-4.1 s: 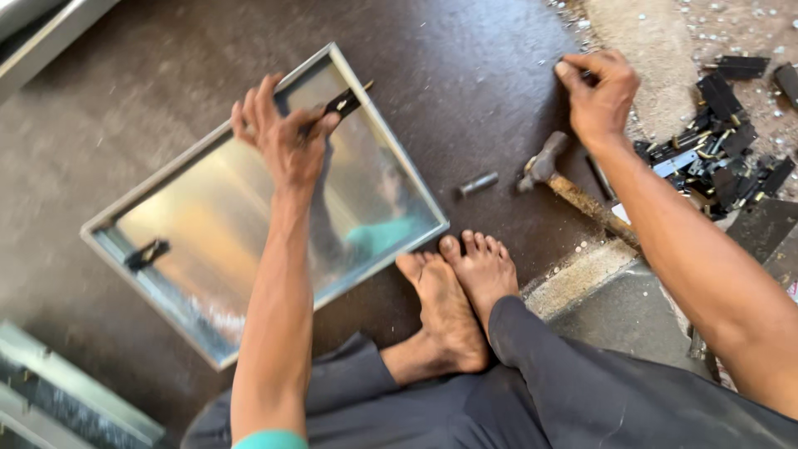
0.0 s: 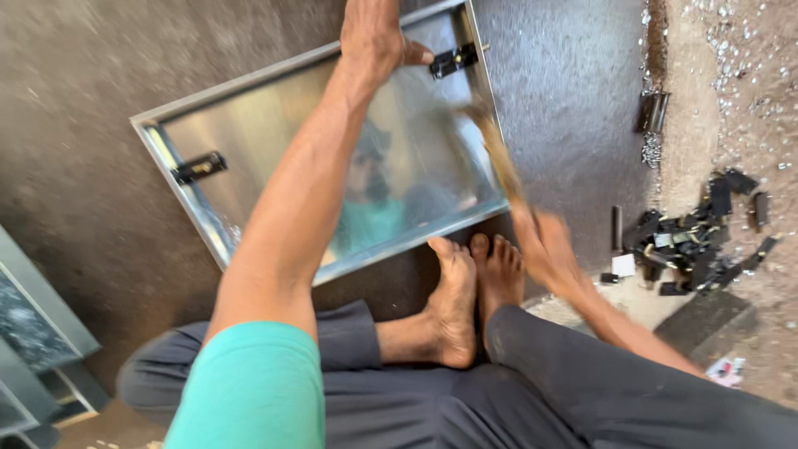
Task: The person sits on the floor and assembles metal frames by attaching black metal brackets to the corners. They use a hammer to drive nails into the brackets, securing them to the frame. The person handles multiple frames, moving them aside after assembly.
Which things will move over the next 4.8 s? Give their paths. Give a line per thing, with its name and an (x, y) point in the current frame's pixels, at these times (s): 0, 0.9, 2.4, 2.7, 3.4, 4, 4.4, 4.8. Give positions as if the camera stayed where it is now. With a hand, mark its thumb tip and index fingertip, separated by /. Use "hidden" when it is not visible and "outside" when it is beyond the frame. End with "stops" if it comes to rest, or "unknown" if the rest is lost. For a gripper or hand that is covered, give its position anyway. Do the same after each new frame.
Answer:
shiny metal tray frame: hidden (305, 162) outside outside hidden hidden hidden hidden
shiny metal tray frame: hidden hidden outside outside (206, 42) (292, 166) (333, 149) (301, 186)
wooden-handled hammer: (501, 168) (557, 186) (565, 226) stops
black latch bracket with brass pin: hidden hidden hidden hidden hidden hidden (355, 241) (380, 222)
right hand: (523, 211)/(531, 235) (565, 238)/(568, 254) (306, 379)/(292, 375) (324, 328)/(314, 318) (445, 248)/(440, 231) (466, 254)/(459, 244) (675, 255)/(698, 241) (692, 235)/(702, 233)

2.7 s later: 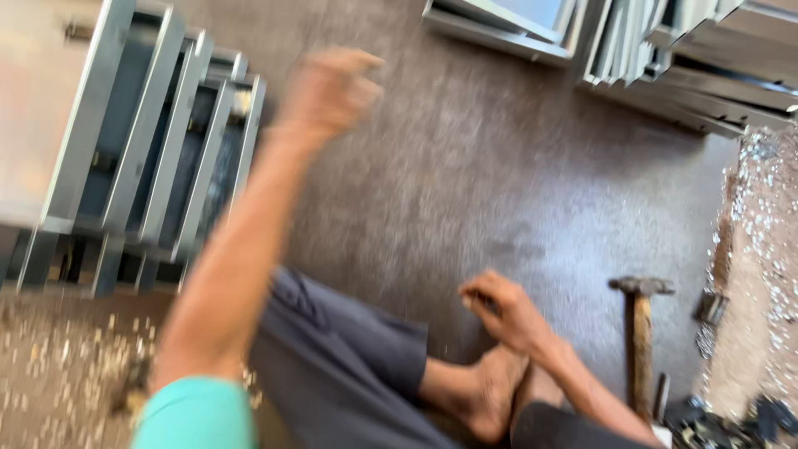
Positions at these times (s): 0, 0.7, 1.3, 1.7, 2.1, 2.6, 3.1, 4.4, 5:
shiny metal tray frame: (517, 12) (531, 87) (544, 163) (546, 176) (516, 187) stops
wooden-handled hammer: (641, 339) (641, 339) (641, 339) (641, 339) (641, 339) (641, 339) (641, 339) (641, 339) (633, 323)
black latch bracket with brass pin: hidden hidden hidden (508, 252) (528, 250) (551, 247) (553, 231) (589, 249) (589, 249)
right hand: (466, 297)/(461, 286) (570, 293)/(566, 282) (592, 302)/(581, 296) (757, 418)/(781, 415) (781, 398)/(790, 402) (722, 349)/(727, 346) (733, 371)/(727, 354) (610, 279)/(624, 280) (629, 367)/(617, 378)

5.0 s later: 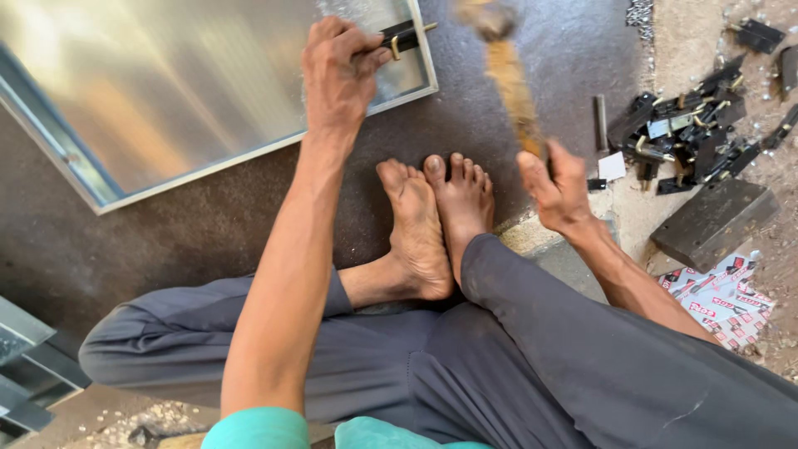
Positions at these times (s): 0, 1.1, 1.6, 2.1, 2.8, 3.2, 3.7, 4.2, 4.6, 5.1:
wooden-handled hammer: (512, 94) (760, 108) (540, 103) (588, 64) (569, 176) (591, 136) (532, 122) (718, 73) (755, 120) (786, 109)
thick steel punch: hidden hidden hidden hidden hidden outside (405, 17) (409, 16) (414, 10) outside
thin steel rod: (601, 122) hidden outside (472, 10) (629, 50) stops
black latch bracket with brass pin: (399, 37) (416, 20) stops
left hand: (387, 50)/(375, 37) (597, 118)/(627, 117) outside (388, 16)/outside outside outside (388, 24)/outside (395, 24)/outside (393, 23)/(402, 1) (393, 8)/outside
right hand: (525, 154)/(525, 165) (704, 174)/(669, 196) (552, 171)/(547, 193) (538, 131)/(558, 158) (582, 228)/(580, 237) (599, 188)/(598, 210) (551, 175)/(560, 200) (635, 166)/(598, 145) (538, 150)/(540, 171) (515, 108)/(512, 113)

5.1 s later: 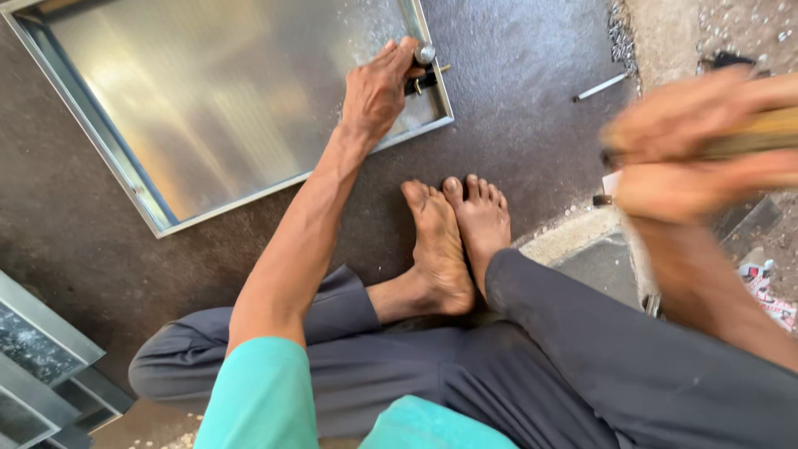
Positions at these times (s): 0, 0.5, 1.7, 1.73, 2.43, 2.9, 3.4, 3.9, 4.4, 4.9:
shiny metal tray frame: (227, 94) (244, 96) (167, 135) (173, 129) (274, 126) (267, 122) (268, 126) (264, 116) (261, 111) (246, 113)
wooden-handled hammer: (742, 135) (580, 198) hidden hidden (568, 146) (479, 123) (505, 112) (526, 111) (490, 117) (658, 92)
thick steel punch: (424, 56) (572, 93) stops
left hand: (406, 71)/(412, 50) (440, 155)/(422, 132) (408, 80)/(388, 65) (406, 82)/(387, 62) (409, 139)/(399, 130) (412, 133)/(402, 129) (413, 136)/(403, 129) (414, 32)/(397, 40) (417, 50)/(397, 47) (486, 38)/(492, 18)
right hand: (513, 144)/(511, 149) (602, 228)/(616, 232) (426, 98)/(448, 67) (427, 100)/(451, 68) (580, 209)/(580, 197) (510, 172)/(525, 193) (526, 171)/(533, 190) (524, 170)/(535, 190) (522, 171)/(535, 191) (615, 178)/(590, 181)

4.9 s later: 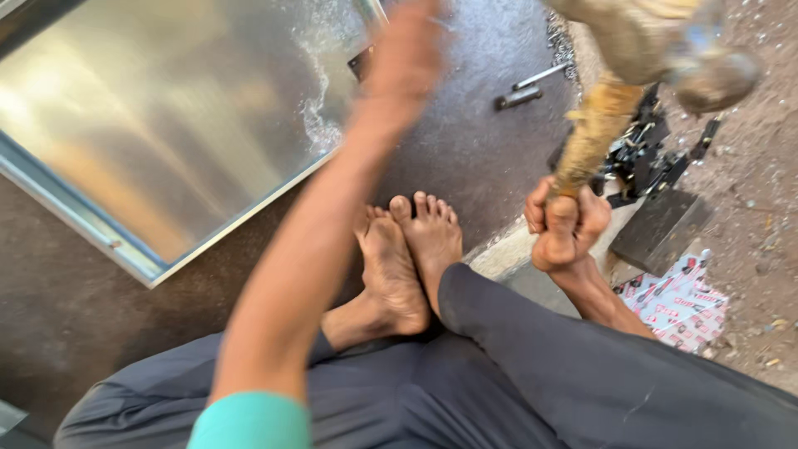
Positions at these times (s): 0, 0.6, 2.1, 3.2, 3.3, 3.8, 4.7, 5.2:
shiny metal tray frame: (168, 118) (168, 118) (211, 96) (207, 87) (206, 90) (260, 63) (194, 158) (180, 142)
wooden-handled hammer: (605, 118) (609, 123) (493, 95) (524, 195) stops
thin steel rod: (540, 76) hidden hidden (397, 135) (397, 145) hidden hidden hidden
black latch bracket with brass pin: (362, 62) (362, 62) (362, 62) (396, 60) (392, 58) hidden hidden outside
black latch bracket with brass pin: hidden hidden hidden hidden hidden hidden (288, 208) (299, 137)
left hand: (439, 41)/(444, 21) (420, 36)/(420, 29) (370, 49)/(328, 19) (399, 67)/(366, 40) (390, 59)/(357, 34) (314, 103)/(276, 77) (345, 209)/(331, 208) (314, 136)/(303, 86)
right hand: (565, 200)/(542, 197) (587, 193)/(573, 194) (497, 178)/(489, 193) (413, 157)/(424, 134) (415, 161)/(418, 143) (403, 175)/(414, 126) (625, 147)/(633, 134) (519, 51)/(526, 33)

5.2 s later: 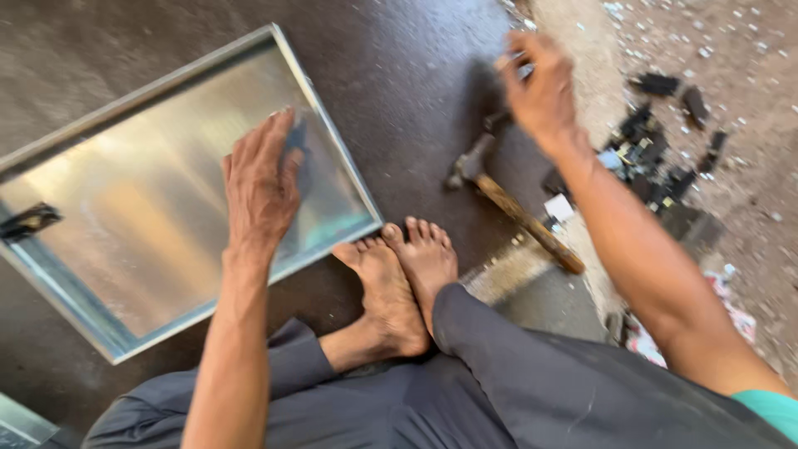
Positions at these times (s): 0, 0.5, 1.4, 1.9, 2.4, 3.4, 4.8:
wooden-handled hammer: (514, 210) (514, 210) (514, 210) (525, 215) (410, 105) (714, 97) (519, 144)
thick steel punch: (497, 118) (497, 118) (497, 118) (497, 118) (497, 118) (524, 130) (483, 27)
black latch bracket with brass pin: (301, 160) (298, 87) (312, 64) (318, 73) (324, 70) (324, 54) (324, 54)
left hand: (304, 162)/(289, 119) (294, 107)/(284, 79) (315, 86)/(299, 63) (331, 78)/(310, 75) (320, 85)/(310, 78) (570, 131)/(582, 112) (445, 51)/(421, 25)
right hand: (502, 64)/(508, 46) (557, 33)/(551, 30) (338, 79)/(349, 74) (527, 230)/(554, 209) (439, 161)/(452, 171) (660, 168)/(633, 186) (541, 195)/(550, 215)

